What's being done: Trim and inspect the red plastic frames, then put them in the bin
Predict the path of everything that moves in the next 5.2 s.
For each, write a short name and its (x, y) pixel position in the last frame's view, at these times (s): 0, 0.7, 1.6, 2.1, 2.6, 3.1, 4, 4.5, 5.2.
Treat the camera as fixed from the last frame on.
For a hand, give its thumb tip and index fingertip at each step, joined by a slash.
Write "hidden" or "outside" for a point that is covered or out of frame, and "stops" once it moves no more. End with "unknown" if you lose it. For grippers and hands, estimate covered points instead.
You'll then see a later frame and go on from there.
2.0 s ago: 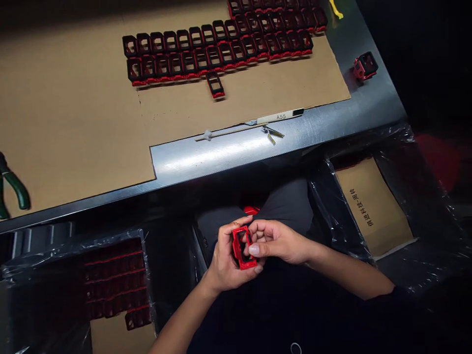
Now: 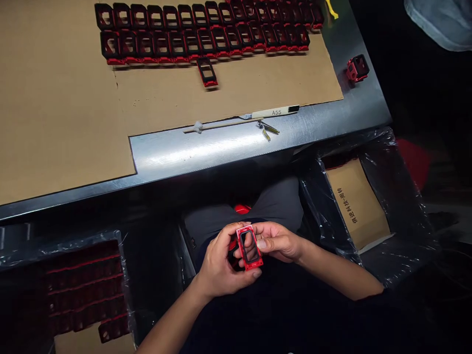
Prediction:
red and black plastic frame: (249, 247) (248, 247) (247, 240) (246, 242) (246, 243) (250, 245) (252, 255) (254, 258) (255, 260)
left hand: (262, 268)/(247, 227) (261, 267)/(247, 226) (251, 251)/(244, 217) (253, 252)/(244, 217) (256, 256)/(243, 218) (257, 256)/(246, 218) (257, 266)/(252, 231) (259, 270)/(254, 234) (260, 273)/(255, 237)
right hand: (257, 246)/(247, 245) (255, 247)/(246, 244) (255, 236)/(244, 235) (257, 238)/(239, 235) (256, 239)/(239, 238) (252, 244)/(245, 252) (253, 254)/(249, 260) (251, 257)/(251, 263) (256, 258)/(251, 263)

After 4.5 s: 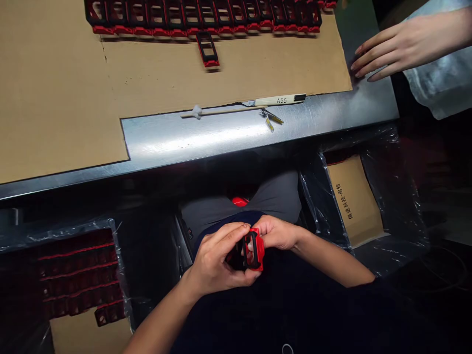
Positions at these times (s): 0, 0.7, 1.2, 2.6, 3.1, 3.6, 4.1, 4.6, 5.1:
red and black plastic frame: (252, 251) (253, 253) (250, 252) outside hidden hidden hidden hidden hidden
red and black plastic frame: hidden hidden hidden hidden (225, 209) (247, 219) (243, 224) (238, 220) (239, 223)
left hand: (257, 262)/(254, 226) (257, 265)/(254, 230) (256, 264)/(250, 229) (43, 314)/(47, 315) (214, 206)/(219, 191) (247, 235)/(245, 215) (250, 240)/(234, 207) (244, 232)/(231, 203) (247, 236)/(226, 201)
right hand: (249, 250)/(248, 255) (254, 250)/(248, 255) (253, 253)/(245, 255) (224, 225)/(227, 220) (233, 221)/(233, 203) (253, 200)/(237, 200) (256, 201)/(249, 210) (249, 213)/(244, 225) (248, 213)/(245, 225)

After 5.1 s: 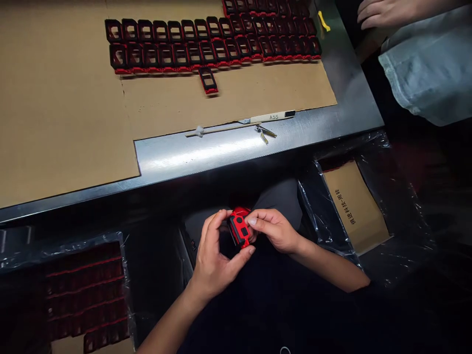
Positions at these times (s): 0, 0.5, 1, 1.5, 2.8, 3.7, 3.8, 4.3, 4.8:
red and black plastic frame: (240, 230) (243, 232) (247, 232) (247, 225) (243, 234) (249, 231) (249, 232) (248, 238) (236, 232)
left hand: (248, 242)/(227, 209) (246, 245)/(229, 213) (248, 243)/(235, 212) (233, 238)/(228, 210) (247, 248)/(238, 216) (242, 237)/(236, 234) (241, 237)/(237, 239) (251, 253)/(221, 212) (240, 246)/(231, 211)
right hand: (248, 220)/(246, 232) (250, 222)/(249, 234) (251, 224)/(246, 234) (252, 223)/(247, 229) (257, 234)/(247, 232) (250, 247)/(247, 237) (251, 247)/(248, 238) (257, 230)/(243, 228) (256, 168)/(260, 158)

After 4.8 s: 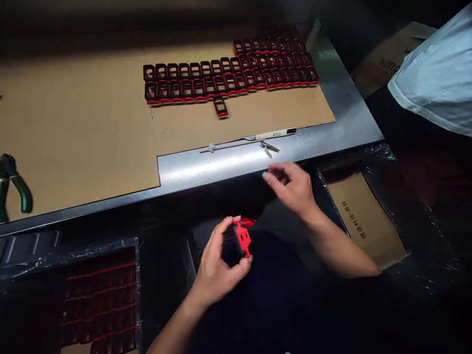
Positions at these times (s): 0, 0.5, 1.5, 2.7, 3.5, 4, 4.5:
red and black plastic frame: (242, 239) (247, 251) (254, 254) (237, 254) (357, 183) hidden hidden
metal nail clipper: (269, 148) (266, 245) (271, 257) (277, 143) stops
left hand: (245, 253)/(237, 219) (247, 264)/(244, 228) (253, 265)/(254, 230) (249, 271)/(227, 232) (244, 223)/(234, 210) unknown
right hand: (261, 180)/(265, 171) (274, 247)/(267, 238) (266, 271)/(264, 268) (253, 227)/(248, 229) (345, 182)/(344, 183) unknown

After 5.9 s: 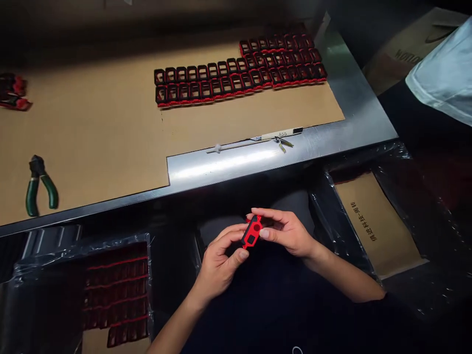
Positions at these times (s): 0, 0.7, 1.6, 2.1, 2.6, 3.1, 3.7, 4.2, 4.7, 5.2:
red and black plastic frame: (252, 232) (257, 235) (258, 234) (256, 235) (259, 234) (261, 242) (259, 239) (259, 242) (262, 248) (263, 253)
metal nail clipper: (283, 144) (283, 144) (283, 144) (283, 144) (283, 144) (283, 144) (283, 144) (286, 144) (283, 242) (280, 253)
left hand: (248, 250)/(251, 237) (258, 251)/(258, 245) (255, 246)/(260, 230) (260, 250)/(248, 217) (255, 246)/(241, 220) (265, 258)/(232, 234) (264, 251)/(252, 211) (264, 254)/(256, 218) (265, 260)/(261, 221) (265, 265)/(261, 224)
right hand: (260, 235)/(250, 212) (266, 222)/(258, 230) (264, 243)/(259, 244) (266, 238)/(261, 235) (265, 248)/(261, 227) (269, 245)/(258, 232) (262, 237)/(263, 236) (284, 148)/(288, 143) (292, 250)/(284, 242) (277, 266)/(273, 264)

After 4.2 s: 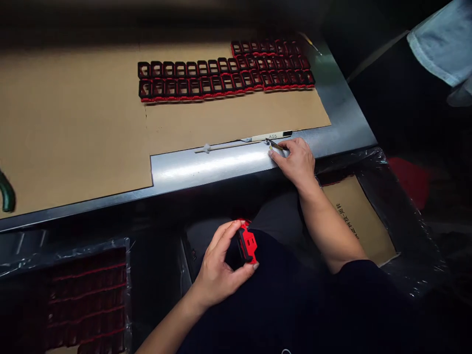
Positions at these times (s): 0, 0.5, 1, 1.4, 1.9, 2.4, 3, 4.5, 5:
red and black plastic frame: (247, 244) (249, 249) (250, 254) (250, 253) (251, 256) (232, 253) (229, 256) (241, 267) (242, 270)
metal nail clipper: (276, 147) (269, 242) (266, 253) (267, 255) (267, 260) (257, 218) (267, 149) stops
left hand: (252, 257)/(244, 220) (253, 262)/(249, 223) (252, 267)/(249, 226) (253, 267)/(249, 226) (256, 274)/(252, 229) (243, 279)/(229, 230) (244, 276)/(221, 235) (248, 275)/(236, 251) (247, 275)/(237, 252)
right hand: (274, 150)/(278, 145) (279, 252)/(272, 244) (265, 268)/(260, 267) (264, 270)/(262, 266) (266, 272)/(262, 272) (264, 224)/(262, 219) (250, 226)/(249, 227) (250, 261)/(247, 273) (251, 265)/(255, 278)

